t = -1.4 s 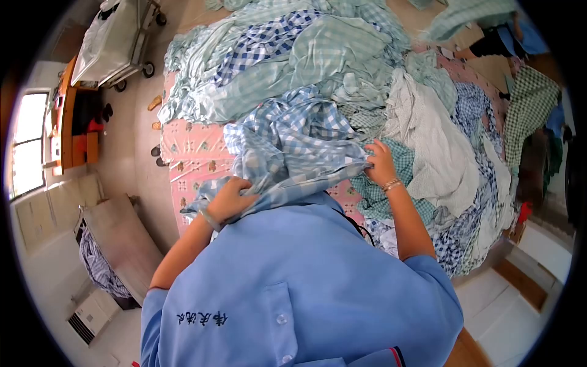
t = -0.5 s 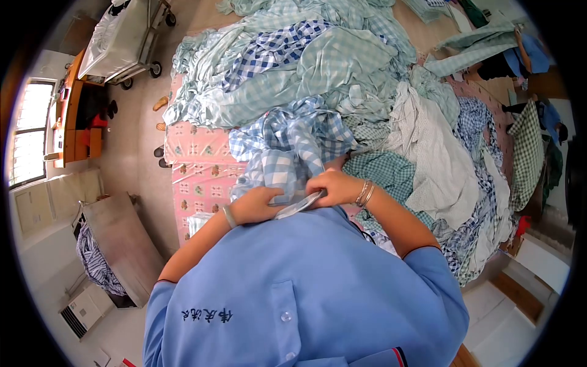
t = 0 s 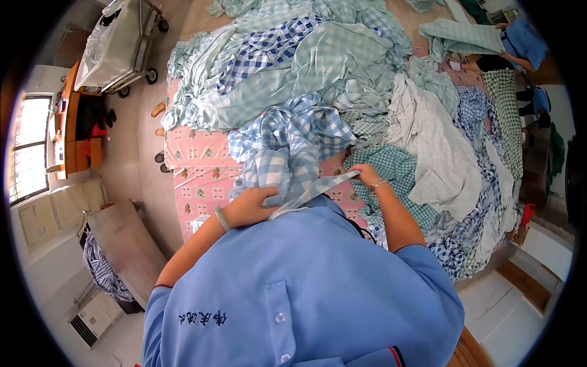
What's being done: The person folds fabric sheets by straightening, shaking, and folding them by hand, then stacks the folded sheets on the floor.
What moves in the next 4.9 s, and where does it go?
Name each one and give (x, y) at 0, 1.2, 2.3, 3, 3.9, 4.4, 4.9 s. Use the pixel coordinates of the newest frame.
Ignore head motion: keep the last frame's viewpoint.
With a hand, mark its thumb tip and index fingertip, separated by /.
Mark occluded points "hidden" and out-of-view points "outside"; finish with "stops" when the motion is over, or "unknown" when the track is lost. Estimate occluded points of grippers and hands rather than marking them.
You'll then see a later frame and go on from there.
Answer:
light blue and white checked sheet: (289, 151) (275, 147) (268, 150) (233, 149) (259, 165) (266, 169) (274, 171)
left hand: (281, 209)/(279, 197) (260, 197)/(260, 192) (228, 174)/(227, 171) (243, 196)/(242, 180) (165, 182)/(161, 176) (172, 229)/(172, 228) (176, 236)/(176, 229)
right hand: (352, 173)/(348, 172) (267, 209)/(263, 208) unknown

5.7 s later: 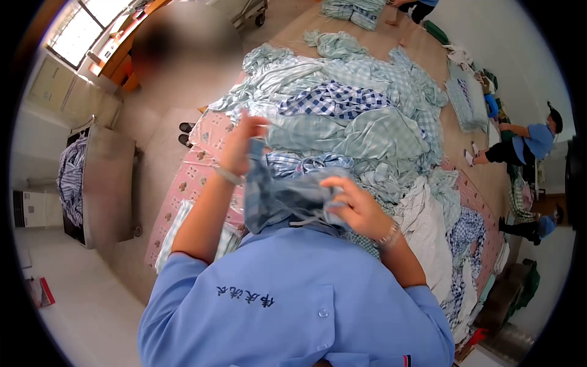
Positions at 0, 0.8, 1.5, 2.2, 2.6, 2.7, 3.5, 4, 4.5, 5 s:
light blue and white checked sheet: (292, 188) (317, 176) (316, 175) (315, 178) (343, 154) (359, 159) (362, 180) (320, 202) (468, 306) (305, 251)
left hand: (244, 112)/(267, 124) (313, 170)/(313, 165) (316, 176)/(321, 173) (299, 172)/(307, 163) (236, 136)/(237, 129) (222, 133)/(222, 127) (214, 176)/(214, 170) (212, 158)/(220, 165) unknown
right hand: (332, 213)/(324, 189) (329, 166)/(331, 164) (322, 167)/(321, 161) (326, 165)/(325, 155) (455, 137)/(455, 127) (489, 151)/(488, 138) (497, 185)/(495, 182) (344, 281)/(348, 279) unknown

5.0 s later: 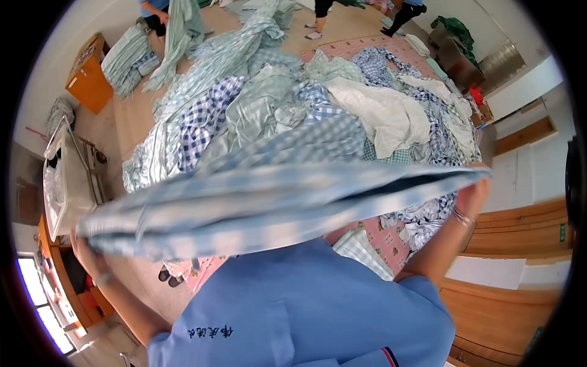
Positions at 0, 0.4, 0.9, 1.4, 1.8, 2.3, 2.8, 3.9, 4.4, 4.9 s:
light blue and white checked sheet: (284, 193) (205, 228) (198, 226) (227, 197) (231, 210) (220, 220) (207, 182) (165, 134) (88, 111) (135, 167)
left hand: (87, 232)/(82, 223) (155, 287)/(141, 273) (122, 274)/(125, 272) (130, 226)/(131, 223) (81, 320)/(81, 287) unknown
right hand: (475, 173)/(475, 166) (153, 282)/(146, 280) (226, 247)/(228, 240) (253, 215)/(252, 210) (293, 211)/(289, 209) (299, 212)/(299, 209) (285, 152)/(284, 151) (306, 50)/(308, 51) (330, 12)/(331, 10) (262, 133)/(263, 131)

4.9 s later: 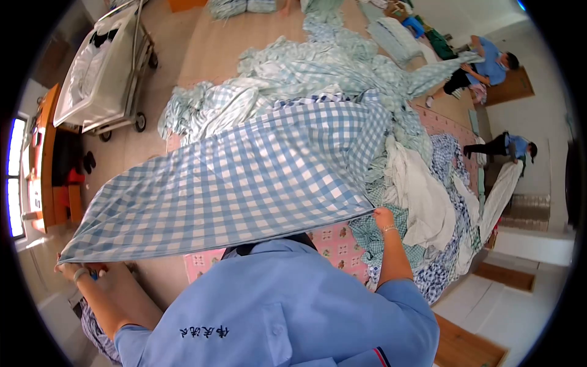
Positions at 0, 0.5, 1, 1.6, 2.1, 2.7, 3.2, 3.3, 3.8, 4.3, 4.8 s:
light blue and white checked sheet: (252, 183) (261, 129) (271, 142) (266, 159) (122, 273) (175, 322) (222, 364) outside outside outside (402, 364)
left hand: (56, 258)/(57, 245) (83, 250)/(90, 251) (160, 201)/(161, 205) (243, 170)/(248, 169) (117, 260)/(121, 242) (149, 343)/(144, 321) outside outside outside outside (448, 358)/(437, 362)
right hand: (374, 212)/(374, 209) (309, 117)/(308, 115) (297, 114)/(296, 115) (242, 198)/(240, 192) (171, 356)/(163, 356) (149, 242)/(147, 241) (131, 326)/(135, 325) (142, 348)/(143, 340) outside outside outside

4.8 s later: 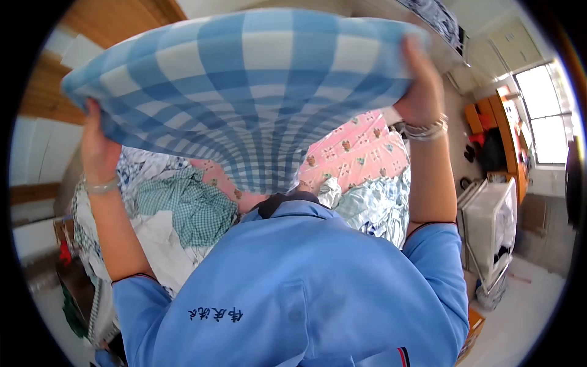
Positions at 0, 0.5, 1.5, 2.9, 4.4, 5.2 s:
light blue and white checked sheet: (257, 96) (225, 157) (231, 132) (165, 50) (221, 93) (223, 88)
left hand: (84, 106)/(104, 88) (104, 211)/(112, 197) (88, 182)/(100, 170) unknown
right hand: (401, 40)/(371, 43) (289, 89)/(282, 89) (261, 37)/(257, 42) unknown

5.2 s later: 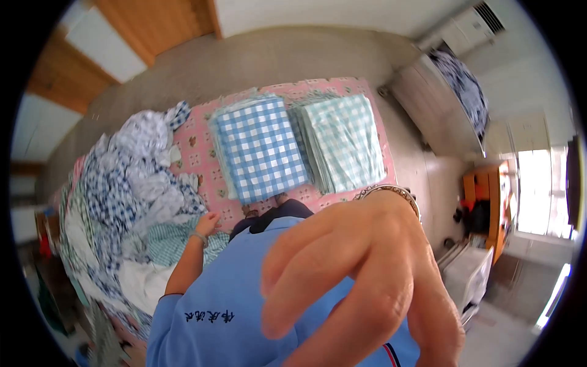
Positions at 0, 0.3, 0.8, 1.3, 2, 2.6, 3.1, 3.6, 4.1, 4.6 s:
navy and white checked sheet: hidden hidden (340, 326) (340, 326) (340, 326) (342, 325) (369, 332) (378, 335) (404, 315) (411, 363)
left hand: (219, 214)/(220, 213) (217, 198)/(218, 198) (286, 229)/(285, 226) (336, 291)/(334, 287) (374, 283)/(371, 279) (373, 284)/(369, 283) (395, 314)/(403, 313) (421, 327)/(420, 328) (493, 274)/(492, 268) (511, 278)/(505, 276)
right hand: (330, 310)/(304, 334) outside unknown

